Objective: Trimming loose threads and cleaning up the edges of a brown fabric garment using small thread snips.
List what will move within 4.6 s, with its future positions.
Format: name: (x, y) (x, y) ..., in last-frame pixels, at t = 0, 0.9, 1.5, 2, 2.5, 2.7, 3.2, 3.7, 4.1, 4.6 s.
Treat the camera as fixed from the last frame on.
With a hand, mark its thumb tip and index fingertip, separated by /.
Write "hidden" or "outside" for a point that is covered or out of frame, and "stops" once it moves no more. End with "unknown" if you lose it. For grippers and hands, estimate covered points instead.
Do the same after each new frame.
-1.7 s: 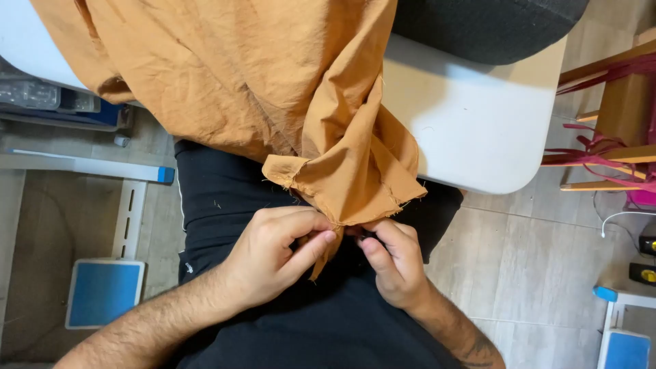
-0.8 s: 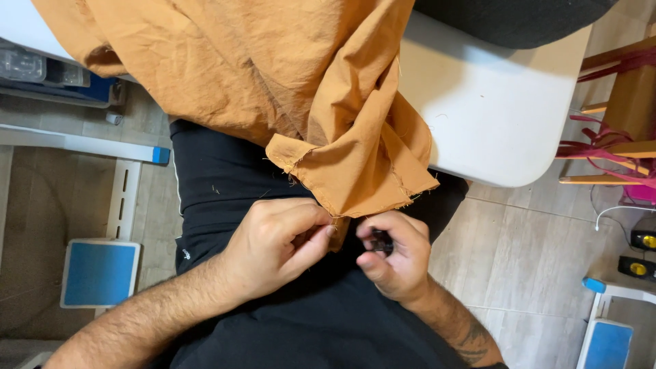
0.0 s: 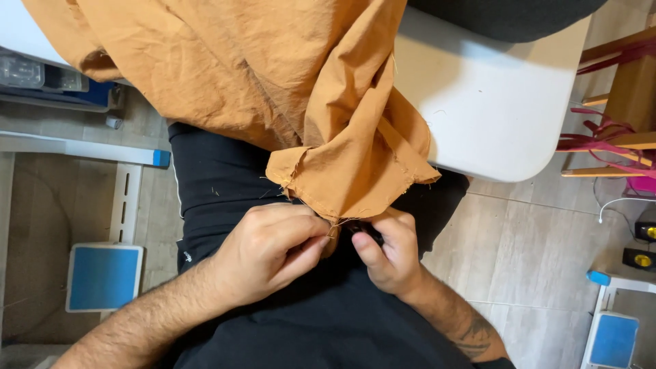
brown fabric garment: (261, 80) (260, 89) (259, 89) (259, 80) (259, 72) (268, 68) (268, 82) (270, 83) (269, 86) (271, 89)
black thread snips: (365, 230) (359, 235) (374, 228) (389, 234) (402, 182) (417, 189) (380, 239) (383, 237) (388, 236) (389, 235)
left hand: (328, 235)/(327, 240) (336, 239)/(308, 252) (329, 243)/(305, 250) (363, 215)/(318, 213) (356, 230)/(333, 240) (359, 244)/(332, 243) (362, 236)/(377, 210) (362, 230)/(383, 211) (364, 225)/(381, 212) (364, 221)/(382, 207)
right hand: (358, 232)/(349, 224) (355, 241)/(353, 241) (355, 221)/(357, 205) (361, 217)/(365, 216) (367, 178)/(370, 183) (396, 188)/(400, 159) (369, 243)/(361, 231) (370, 241)/(365, 232) (369, 237)/(368, 233) (364, 229)/(371, 233)

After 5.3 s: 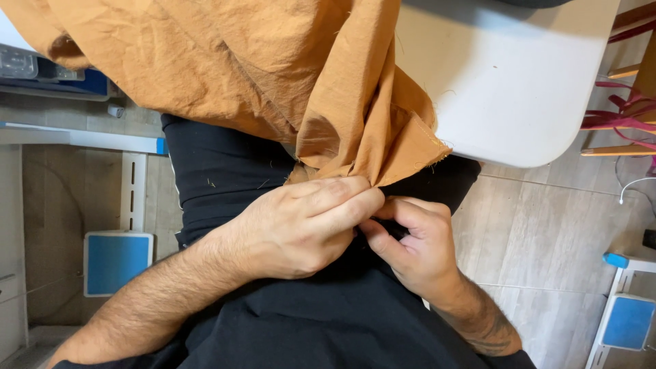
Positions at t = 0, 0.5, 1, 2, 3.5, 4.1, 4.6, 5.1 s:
brown fabric garment: (251, 74) (252, 74) (256, 73) (241, 50) (259, 60) (260, 65) stops
black thread snips: (387, 228) (387, 224) (387, 222) (431, 189) (391, 222) stops
left hand: (347, 213)/(374, 199) (350, 214)/(374, 193) (351, 211)/(371, 194) (387, 224)/(344, 213) (364, 213)/(368, 208) (361, 209)/(378, 197) (359, 211)/(374, 198) (360, 213)/(369, 202)
right hand: (363, 220)/(366, 221) (365, 218)/(365, 212) (368, 216)/(365, 211) (394, 177)/(418, 191) (376, 217)/(375, 224) (371, 219)/(370, 222) stops

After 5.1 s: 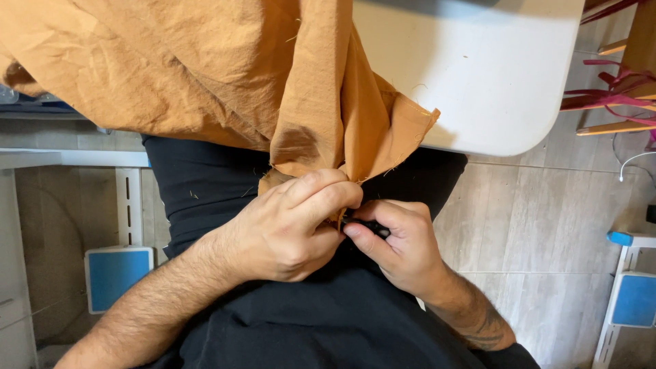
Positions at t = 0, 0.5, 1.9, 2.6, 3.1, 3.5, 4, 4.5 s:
brown fabric garment: (220, 78) (223, 77) (227, 75) (236, 77) (243, 76) (251, 77) (253, 76) (260, 79)
black thread snips: (369, 225) (404, 203) (401, 205) (360, 221) stops
left hand: (336, 218)/(345, 206) (356, 250)/(326, 245) (346, 247)/(330, 239) (340, 250)/(330, 250) (353, 244)/(334, 246) (352, 250)/(324, 250) stops
right hand: (349, 225)/(353, 224) (371, 218)/(393, 202) (383, 219)/(380, 188) (358, 226)/(370, 204) (359, 210)/(375, 208) (372, 216)/(379, 214) (361, 224)/(378, 210) (375, 215)/(380, 215)

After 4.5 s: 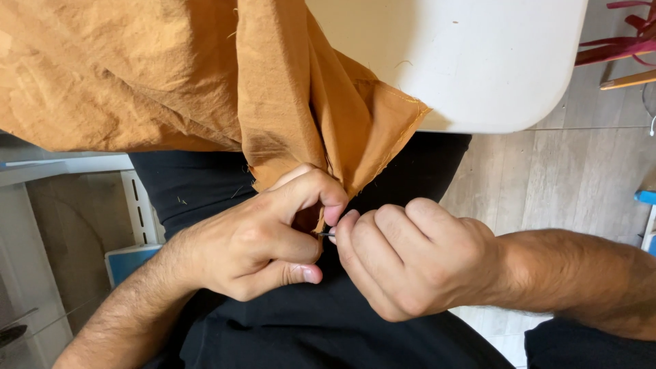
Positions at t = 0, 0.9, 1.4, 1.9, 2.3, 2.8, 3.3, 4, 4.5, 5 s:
brown fabric garment: (195, 82) (178, 82) (125, 92) (63, 104) (96, 105) (59, 116) (41, 135) (71, 139) (80, 138) (97, 137)
black thread snips: (330, 235) (331, 241) (391, 233) (353, 210) (377, 190) (401, 237) (318, 237) (319, 234) (317, 235) (315, 231)
left hand: (317, 276)/(297, 268) (304, 295)/(286, 278) (309, 277)/(301, 259) (270, 226)/(282, 238) (311, 219)/(308, 239) (288, 221)/(289, 252) (284, 227)/(276, 261) (295, 230)/(294, 248) (295, 232)/(291, 252) (300, 230)/(278, 253)
right hand: (347, 226)/(358, 221) (352, 229)/(361, 221) (339, 211)/(376, 220) (308, 202)/(312, 180) (341, 160)/(344, 165) (384, 272)/(370, 217) (323, 229)/(308, 246) (327, 236)/(307, 233) (323, 238)/(309, 242) (321, 231)/(317, 244)

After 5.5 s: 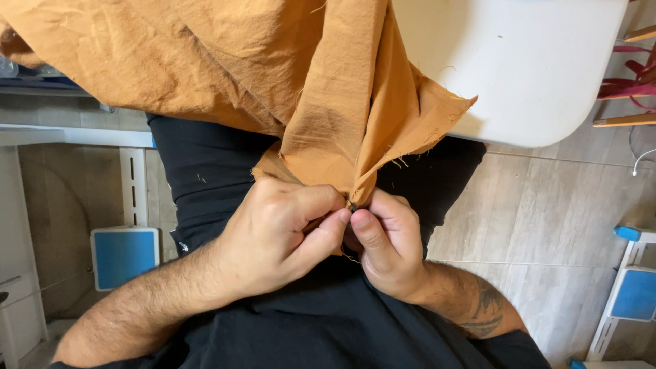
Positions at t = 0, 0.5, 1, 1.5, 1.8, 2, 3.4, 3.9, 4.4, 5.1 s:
brown fabric garment: (238, 72) (234, 73) (234, 76) (197, 41) hidden hidden hidden hidden hidden hidden
black thread snips: (352, 211) (352, 217) (353, 214) (409, 242) (420, 233) (397, 241) (472, 256) (577, 177) outside outside
small brown fabric piece: hidden hidden hidden (331, 227) (333, 228) (332, 232) (390, 261) hidden outside outside
left hand: (345, 213)/(327, 232) (341, 213)/(313, 237) (344, 215)/(319, 236) (346, 225)/(343, 229) (344, 215)/(339, 212) (335, 209)/(337, 206) unknown
right hand: (360, 215)/(346, 225) (360, 220)/(345, 233) (360, 220)/(354, 242) (362, 273)/(394, 233) (361, 234)/(403, 235) (348, 251)/(382, 237) (435, 293)/(456, 267) unknown

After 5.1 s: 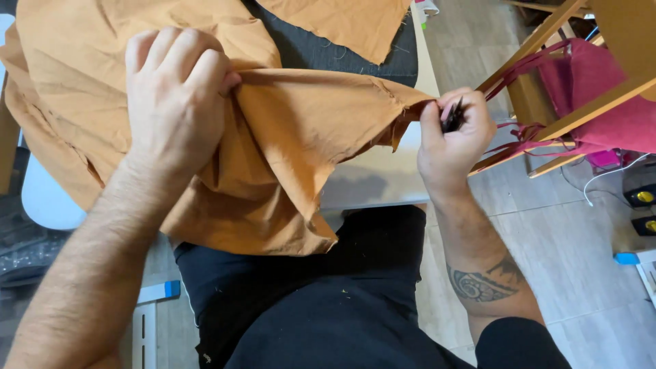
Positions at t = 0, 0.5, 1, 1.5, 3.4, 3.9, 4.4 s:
brown fabric garment: (231, 144) (237, 121) (264, 117) (234, 135) (223, 165) (217, 172) (266, 179)
black thread snips: (454, 116) (483, 106) (494, 86) (477, 152) (516, 61) (460, 90) (455, 102)
left hand: (241, 72)/(220, 88) (293, 237)/(320, 219) (312, 237)/(312, 238) (304, 251)/(299, 258) outside unknown
right hand: (437, 99)/(446, 119) (465, 82)/(476, 104) (466, 74)/(486, 90) (460, 137)/(455, 159) (472, 78)/(496, 80) (424, 105)/(449, 102) (418, 119)/(439, 119)

